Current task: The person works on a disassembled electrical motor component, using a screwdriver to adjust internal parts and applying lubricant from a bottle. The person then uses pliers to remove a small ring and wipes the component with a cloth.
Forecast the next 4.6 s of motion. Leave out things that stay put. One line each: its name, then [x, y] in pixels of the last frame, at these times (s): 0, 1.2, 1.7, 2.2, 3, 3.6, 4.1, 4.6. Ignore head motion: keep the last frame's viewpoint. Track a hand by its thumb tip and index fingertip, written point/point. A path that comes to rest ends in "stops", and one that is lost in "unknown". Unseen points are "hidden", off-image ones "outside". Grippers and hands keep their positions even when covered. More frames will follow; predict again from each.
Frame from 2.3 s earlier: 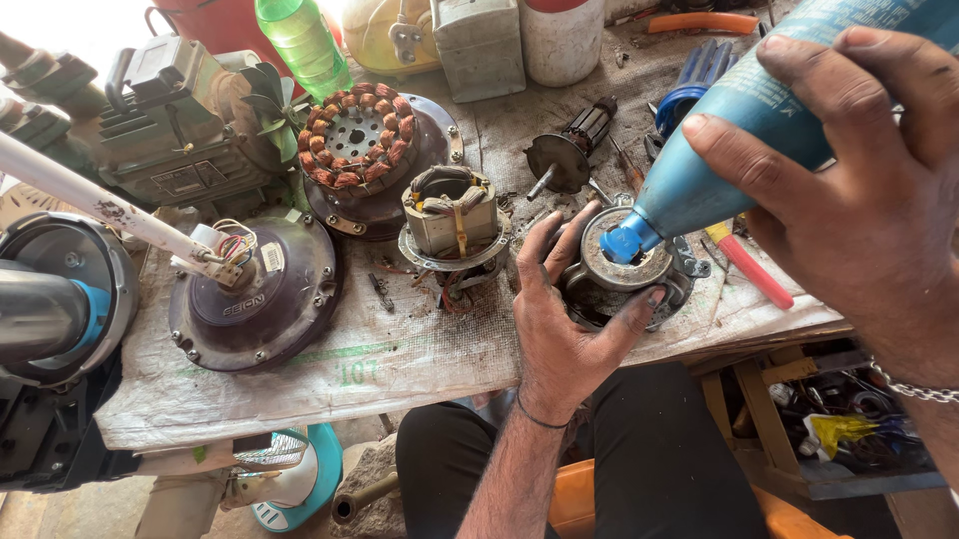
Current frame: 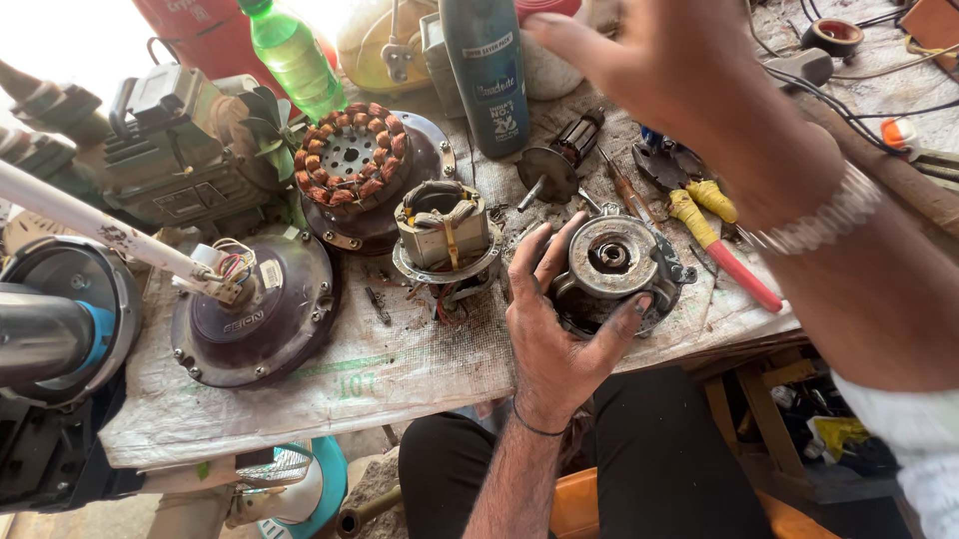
round metal motor end housing: [614, 273] [573, 269] [603, 271] [608, 270] [611, 266] [610, 265] [611, 268] [615, 272]
thin steel screwdriver shaft: [590, 202] [590, 202] [590, 202] [638, 209] [739, 222] [770, 192] [785, 183] [782, 218]
small metal bushing ring: [613, 255] [567, 252] [598, 253] [603, 252] [607, 247] stops
left hand: [642, 299]/[548, 224] [638, 302]/[527, 239] [654, 311]/[559, 227] [656, 311]/[560, 225] [658, 308]/[564, 232] stops

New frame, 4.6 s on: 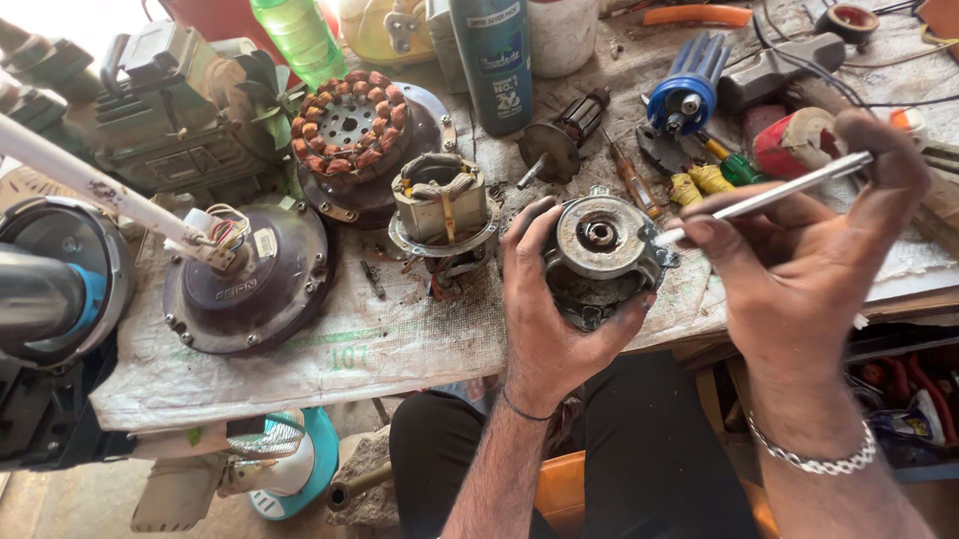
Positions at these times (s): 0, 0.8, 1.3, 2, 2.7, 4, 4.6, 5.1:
thin steel screwdriver shaft: [767, 196] [666, 166] [592, 153] [609, 141] [615, 156] [703, 121] [700, 201] [684, 226]
right hand: [691, 212]/[852, 126] [633, 181]/[702, 125] [588, 180]/[573, 109] [597, 157]/[599, 73] [607, 165]/[629, 101] [709, 100]/[741, 63] [748, 186]/[777, 169] [708, 208]/[745, 200]

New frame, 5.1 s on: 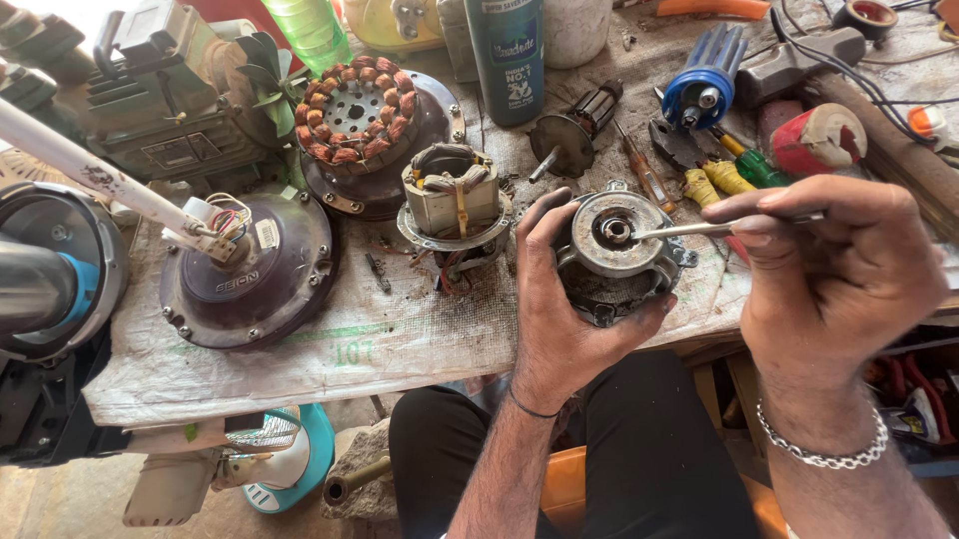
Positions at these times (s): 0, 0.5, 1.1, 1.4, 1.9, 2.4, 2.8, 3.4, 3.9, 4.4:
round metal motor end housing: [617, 252] [599, 237] stops
thin steel screwdriver shaft: [722, 226] [714, 214] [722, 241] [724, 248] [720, 233] [712, 233] [718, 223] [704, 235] [564, 240] [595, 265]
pliers with red and yellow handles: [712, 184] [712, 184] [712, 184] [715, 202] outside [873, 319] outside outside outside outside
left hand: [666, 303]/[574, 209] [699, 272]/[663, 200] [681, 240]/[691, 212] [674, 254]/[699, 228] [662, 244]/[692, 212] [666, 236]/[694, 212] [666, 232]/[689, 207] [684, 236]/[685, 210] [588, 240]/[581, 232] [598, 248]/[605, 234]
right hand: [742, 208]/[780, 201] [743, 197]/[743, 186] [714, 243]/[748, 192] [712, 242]/[742, 212] [859, 285]/outside [809, 310]/[849, 244] [847, 284]/[878, 218] [930, 248]/[947, 214] [900, 252]/[928, 231] [841, 284]/[911, 200]

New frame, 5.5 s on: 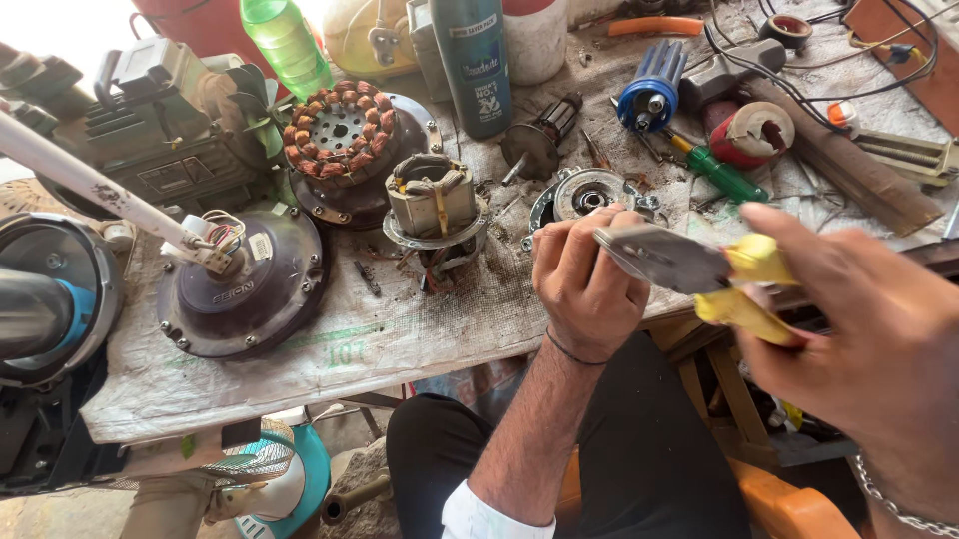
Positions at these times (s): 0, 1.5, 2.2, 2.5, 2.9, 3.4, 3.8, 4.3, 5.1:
round metal motor end housing: [589, 204] [589, 204] [603, 216] [613, 211] [613, 202] stops
thin steel screwdriver shaft: hidden [605, 235] [553, 214] [587, 240] [612, 229] [605, 242] [584, 232] [582, 235] [665, 155]
pliers with red and yellow handles: [742, 281] [941, 204] [741, 213] [719, 132] [728, 121] [872, 163] [744, 158] [675, 197] [675, 197]
left hand: [621, 233]/[633, 213] [589, 230]/[605, 211] [557, 203]/[559, 189] [580, 239]/[590, 210] [586, 241]/[610, 202] [602, 225]/[611, 207] [585, 219]/[589, 202] [591, 216]/[592, 201] [672, 240]/[528, 160]
right hand: [740, 297]/[773, 212] [841, 261]/[876, 229] [679, 269]/[694, 211] [665, 202]/[671, 161] [674, 181]/[681, 126] [769, 200]/[821, 142] [714, 215]/[760, 140] [681, 214]/[717, 153] [680, 167]/[693, 154]

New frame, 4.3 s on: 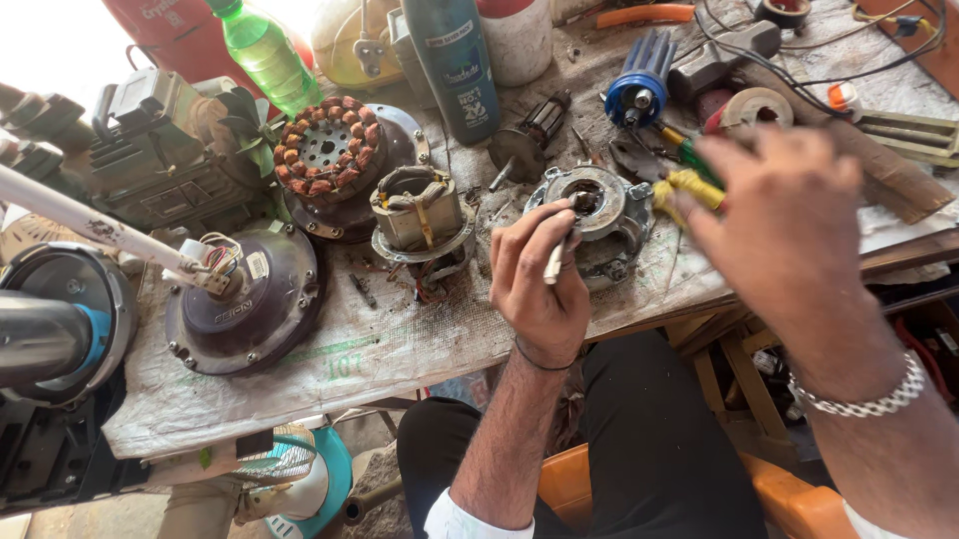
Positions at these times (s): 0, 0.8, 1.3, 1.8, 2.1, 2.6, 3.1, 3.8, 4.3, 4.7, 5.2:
round metal motor end housing: [593, 214] [593, 214] [579, 214] [573, 215] [569, 216] [567, 218] [565, 218] [567, 221] [572, 219] stops
thin steel screwdriver shaft: [560, 247] [647, 159] hidden hidden hidden hidden hidden hidden hidden hidden hidden
small metal bushing ring: [581, 199] [581, 199] [575, 201] [572, 203] [574, 205] [576, 206] [580, 201] [577, 206] [585, 190] [613, 175] [629, 172]
left hand: [570, 227]/[567, 213] [653, 248]/[505, 173] [640, 240]/[514, 182] [636, 238]/[514, 185] stops
right hand: [668, 217]/[702, 153] [663, 170]/[675, 156] [645, 161]/[649, 144] [607, 202]/[602, 181] [596, 210]/[590, 181] [610, 215]/[601, 190] [618, 213]/[598, 182] [598, 220]/[579, 193] [615, 200]/[588, 166] [633, 178]/[605, 170] [645, 175]/[625, 162]

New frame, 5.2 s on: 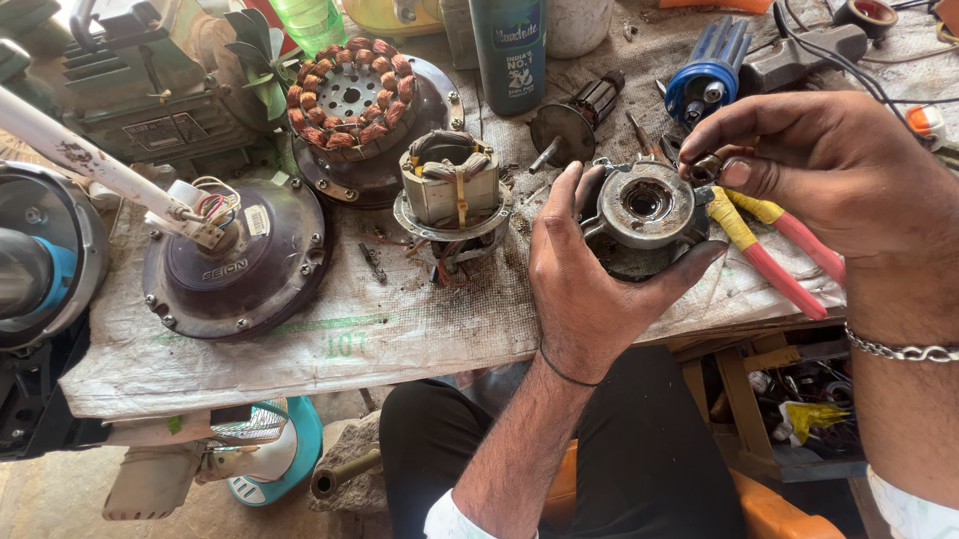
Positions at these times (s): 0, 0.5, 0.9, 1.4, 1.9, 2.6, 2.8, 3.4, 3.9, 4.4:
small metal bushing ring: [704, 171] [717, 145] [718, 153] [729, 151] [731, 153] [721, 158] [725, 155] [714, 161] [713, 164] [730, 156]
right hand: [722, 177]/[697, 158] [729, 170]/[719, 133] [729, 170]/[726, 133] [751, 159]/[758, 138] [749, 162]/[754, 137] [744, 171]/[750, 147] [746, 166]/[750, 135] [720, 181]/[738, 149] [719, 183]/[735, 150] [755, 163]/[754, 134]

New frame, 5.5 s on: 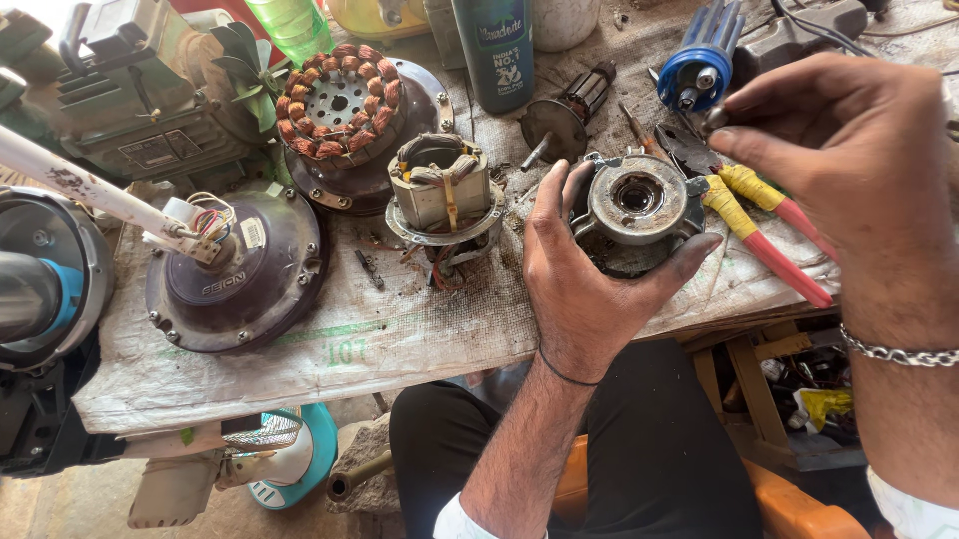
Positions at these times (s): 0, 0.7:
right hand: [720, 128]/[732, 102] [688, 119]/[687, 85]

